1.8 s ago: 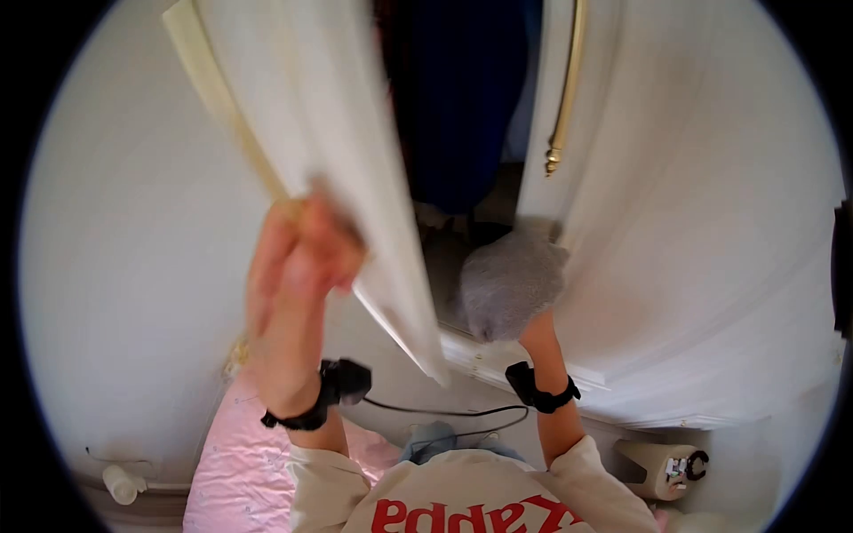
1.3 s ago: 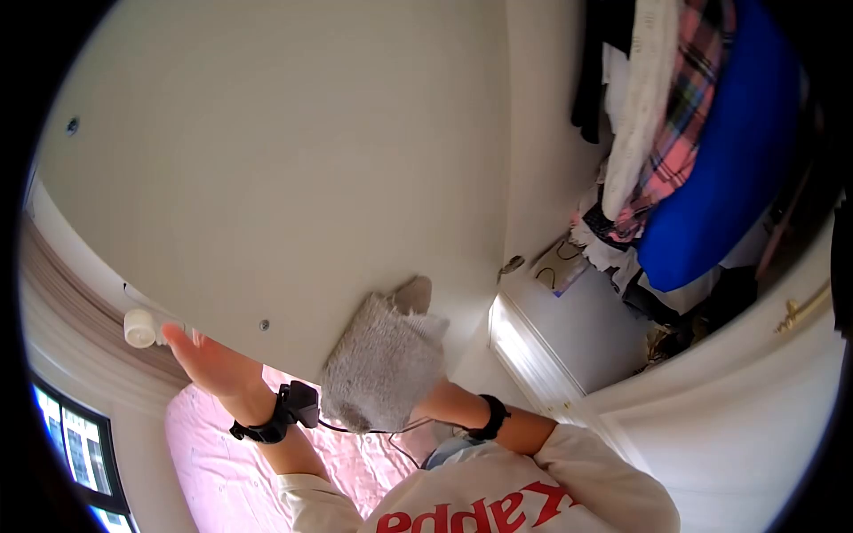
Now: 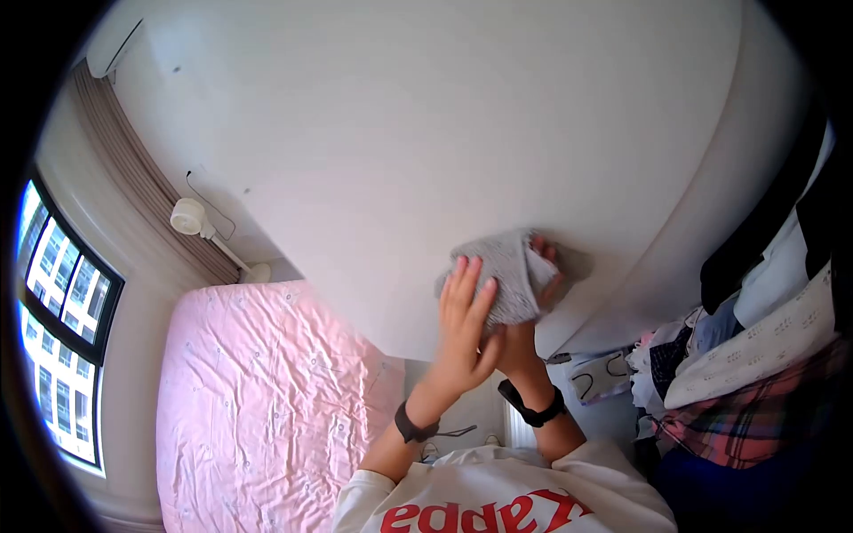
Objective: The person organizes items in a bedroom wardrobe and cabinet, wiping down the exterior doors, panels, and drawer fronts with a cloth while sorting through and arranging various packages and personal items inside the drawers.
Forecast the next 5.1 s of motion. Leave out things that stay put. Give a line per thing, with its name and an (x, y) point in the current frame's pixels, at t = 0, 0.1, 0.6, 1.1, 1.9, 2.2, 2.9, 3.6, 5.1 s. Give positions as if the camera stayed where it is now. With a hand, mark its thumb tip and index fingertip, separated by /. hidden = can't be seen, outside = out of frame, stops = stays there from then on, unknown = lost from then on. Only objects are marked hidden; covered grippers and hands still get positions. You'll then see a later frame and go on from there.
gray cleaning cloth: (509, 277) (491, 258) (441, 245) (413, 233) (558, 307) (510, 310) (443, 326) (519, 277) (327, 490)
white wardrobe door with gold handle: (453, 160) (453, 160) (453, 160) (453, 160) (453, 160) (453, 160) (453, 160) (453, 160) (235, 248)
left hand: (496, 329)/(496, 278) (472, 307)/(458, 250) (410, 285)/(376, 227) (387, 264)/(349, 226) (537, 341)/(549, 305) (486, 338)/(489, 306) (411, 335)/(404, 316) (461, 278)/(485, 254) (307, 489)/(295, 457)
right hand: (473, 300)/(501, 253) (450, 282)/(467, 230) (395, 256)/(401, 224) (373, 254)/(368, 222) (528, 318)/(550, 291) (486, 325)/(505, 295) (446, 343)/(430, 329) (531, 291)/(521, 282) (309, 495)/(334, 483)

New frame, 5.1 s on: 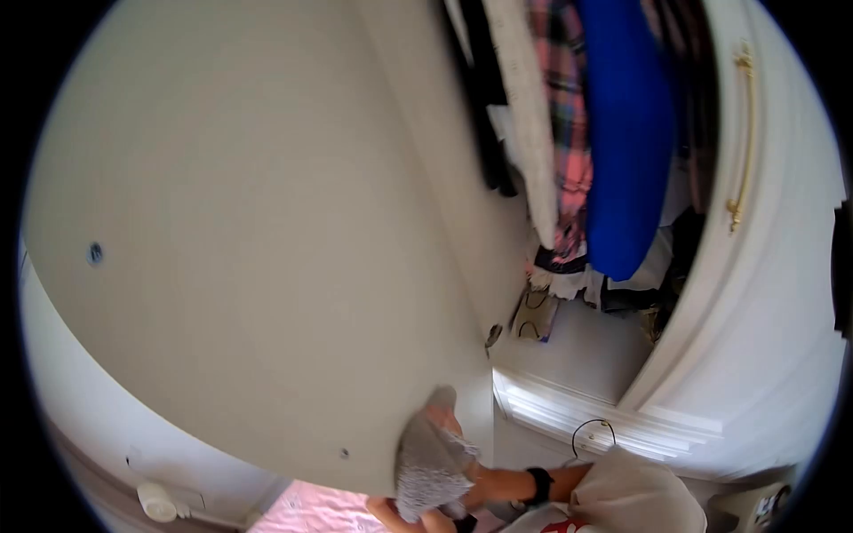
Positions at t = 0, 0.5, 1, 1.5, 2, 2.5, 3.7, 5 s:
gray cleaning cloth: (431, 460) (595, 440) (629, 414) (648, 401) (658, 458) (594, 513) (592, 510) (750, 486)
white wardrobe door with gold handle: (267, 266) (470, 218) (637, 294) (672, 306) (681, 400) (610, 504) (620, 518) (620, 518)
left hand: (424, 491)/(390, 480) (609, 465)/(559, 444) (633, 423)/(605, 400) (652, 400)/(633, 386) (662, 475)/(651, 469) (596, 532)/(589, 508) (571, 502)/(571, 498) (733, 507)/(742, 485)
right hand: (431, 493)/(423, 436) (579, 484)/(584, 440) (614, 453)/(628, 415) (624, 448)/(639, 408) (612, 472)/(647, 438) (575, 501)/(604, 486) (592, 510)/(614, 507) (723, 504)/(739, 493)

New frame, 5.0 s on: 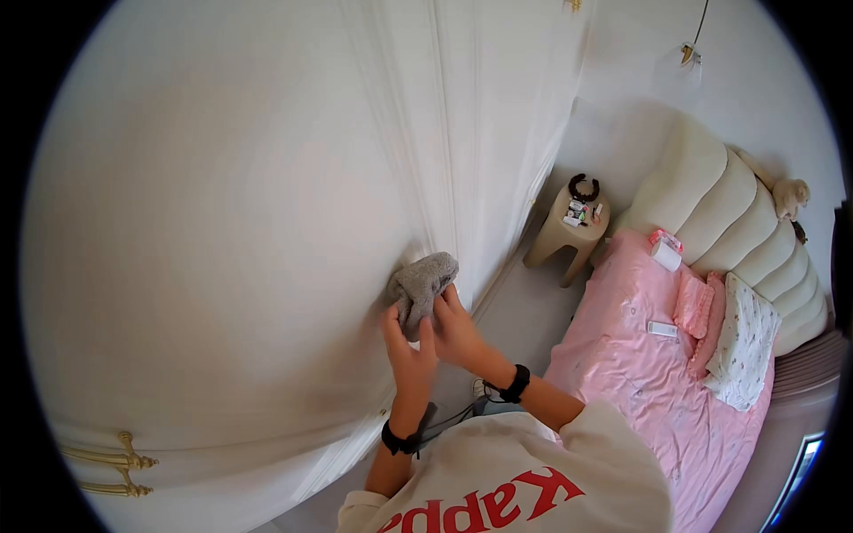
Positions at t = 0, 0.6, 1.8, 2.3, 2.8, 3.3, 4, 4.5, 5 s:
gray cleaning cloth: (421, 286) (304, 405) (511, 222) (548, 204) (559, 217) (562, 188) (550, 237) (510, 219) (515, 212)
small white drawer with gold knob: hidden (532, 200) (532, 200) (531, 190) (545, 190) (552, 174) (547, 181) (537, 186) (537, 186)
left hand: (423, 322)/(400, 303) (289, 440)/(253, 432) (504, 225)/(492, 217) (543, 203)/(536, 195) (556, 217)/(549, 211) (561, 184)/(557, 174) (538, 232)/(531, 234) (507, 223)/(499, 221) (507, 223)/(504, 214)
right hand: (420, 328)/(421, 303) (311, 412)/(296, 395) (537, 228)/(537, 219) (534, 205)/(536, 204) (551, 210)/(551, 210) (548, 216)/(549, 210) (542, 206)/(542, 206) (524, 230)/(527, 220) (506, 234)/(505, 217)

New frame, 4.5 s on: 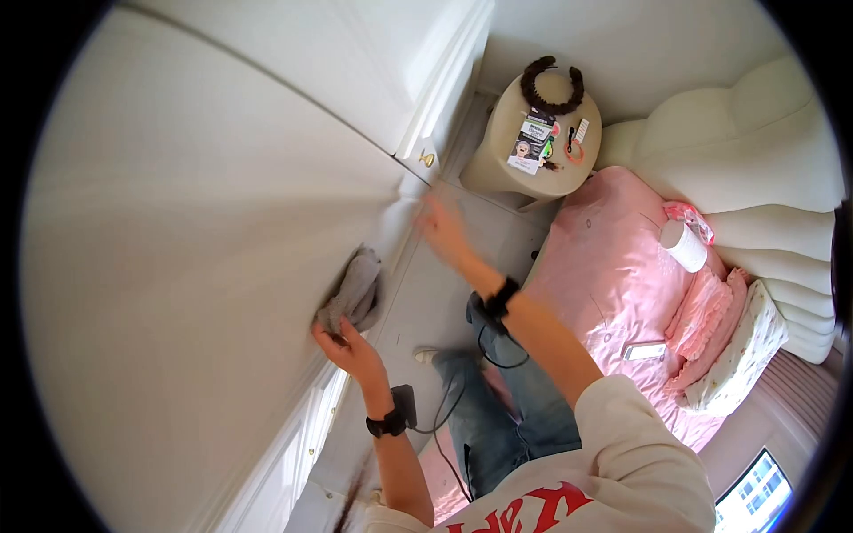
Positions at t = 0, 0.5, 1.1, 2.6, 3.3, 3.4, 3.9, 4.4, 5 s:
gray cleaning cloth: (352, 293) (335, 340) outside (110, 410) (265, 264) (277, 292) hidden (119, 331) hidden
left hand: (341, 318)/(326, 309) (307, 429)/(292, 421) outside (238, 496)/(192, 474) (303, 362)/(280, 342) (306, 374)/(279, 354) unknown
right hand: (415, 228)/(425, 194) (340, 359)/(331, 311) unknown

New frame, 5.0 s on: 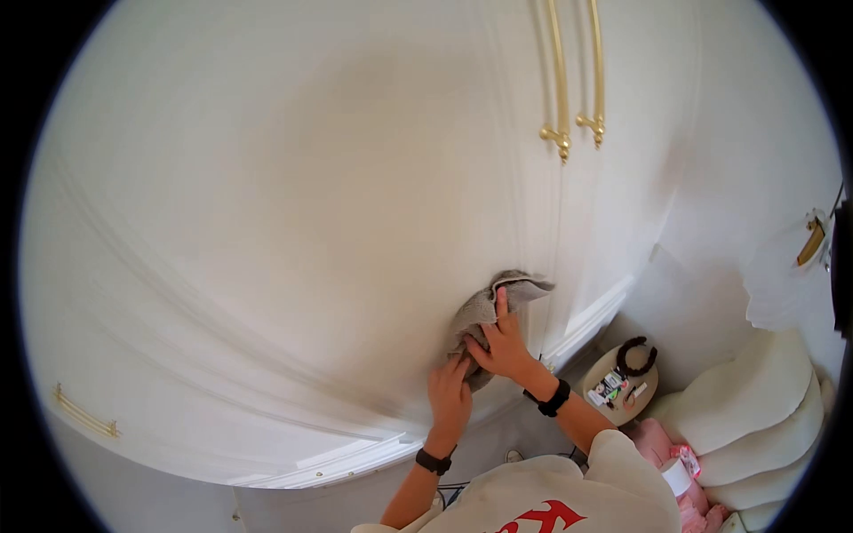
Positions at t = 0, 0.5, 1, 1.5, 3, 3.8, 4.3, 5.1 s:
gray cleaning cloth: (486, 309) (424, 285) (338, 349) (294, 386) (215, 409) (248, 486) (315, 495) (366, 489)
white wardrobe door with gold handle: (94, 434) (94, 434) (94, 434) (94, 434) (112, 490) (131, 493) (205, 509) (205, 509)
left hand: (461, 382)/(466, 358) (422, 378)/(417, 358) (343, 426)/(333, 411) (128, 441)/(115, 438) unknown
right hand: (470, 338)/(478, 325) (393, 322)/(386, 294) (312, 384)/(297, 359) (304, 376)/(282, 362) (221, 431)/(205, 430) (256, 481)/(243, 475) (321, 492)/(313, 479) (359, 476)/(361, 472)

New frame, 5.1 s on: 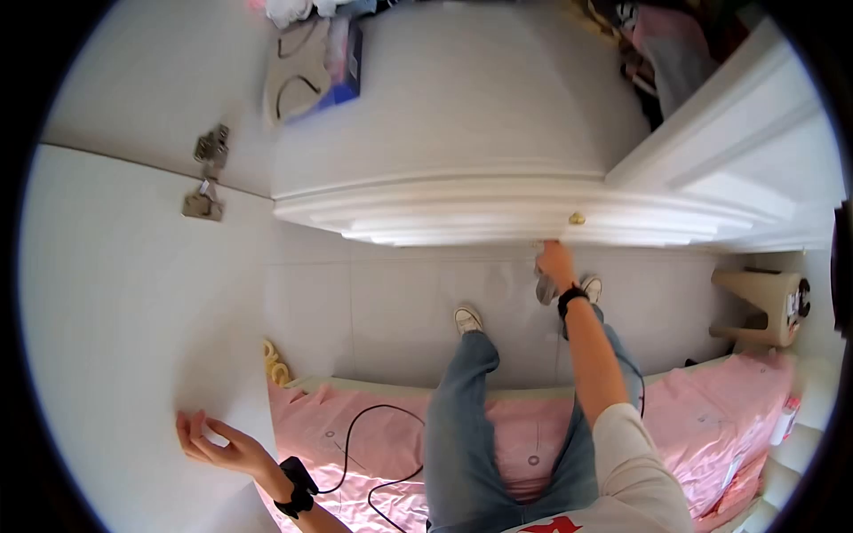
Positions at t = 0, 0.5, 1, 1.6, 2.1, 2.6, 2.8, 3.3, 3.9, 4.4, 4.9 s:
gray cleaning cloth: (544, 284) (544, 355) (537, 342) (568, 316) (568, 328) (480, 324) (479, 326) (479, 356) (474, 362) (501, 412) (502, 529)
wide white drawer with gold knob: (540, 240) (539, 294) (548, 305) stops
light blue printed box: hidden (645, 285) (645, 285) (645, 285) (638, 288) (636, 290) (668, 292) (684, 356) (624, 458) (630, 422) (631, 449)
left hand: (203, 422)/(196, 412) (471, 336)/(467, 315) (484, 340)/(484, 314) (569, 343)/(564, 312) (550, 333)/(552, 315) (466, 330)/(458, 311) (466, 334)/(457, 314) (466, 365)/(459, 349) (466, 369)/(455, 357) (487, 421)/(468, 403) outside/(458, 531)
right hand: (543, 256)/(543, 248) (542, 327)/(542, 310) (544, 339)/(538, 326) (573, 318)/(571, 307) (656, 286)/(656, 275) (655, 292)/(654, 280) (686, 318)/(696, 302) (702, 409)/(690, 387) (675, 478)/(672, 439) (687, 433)/(673, 402) (694, 468)/(682, 434)

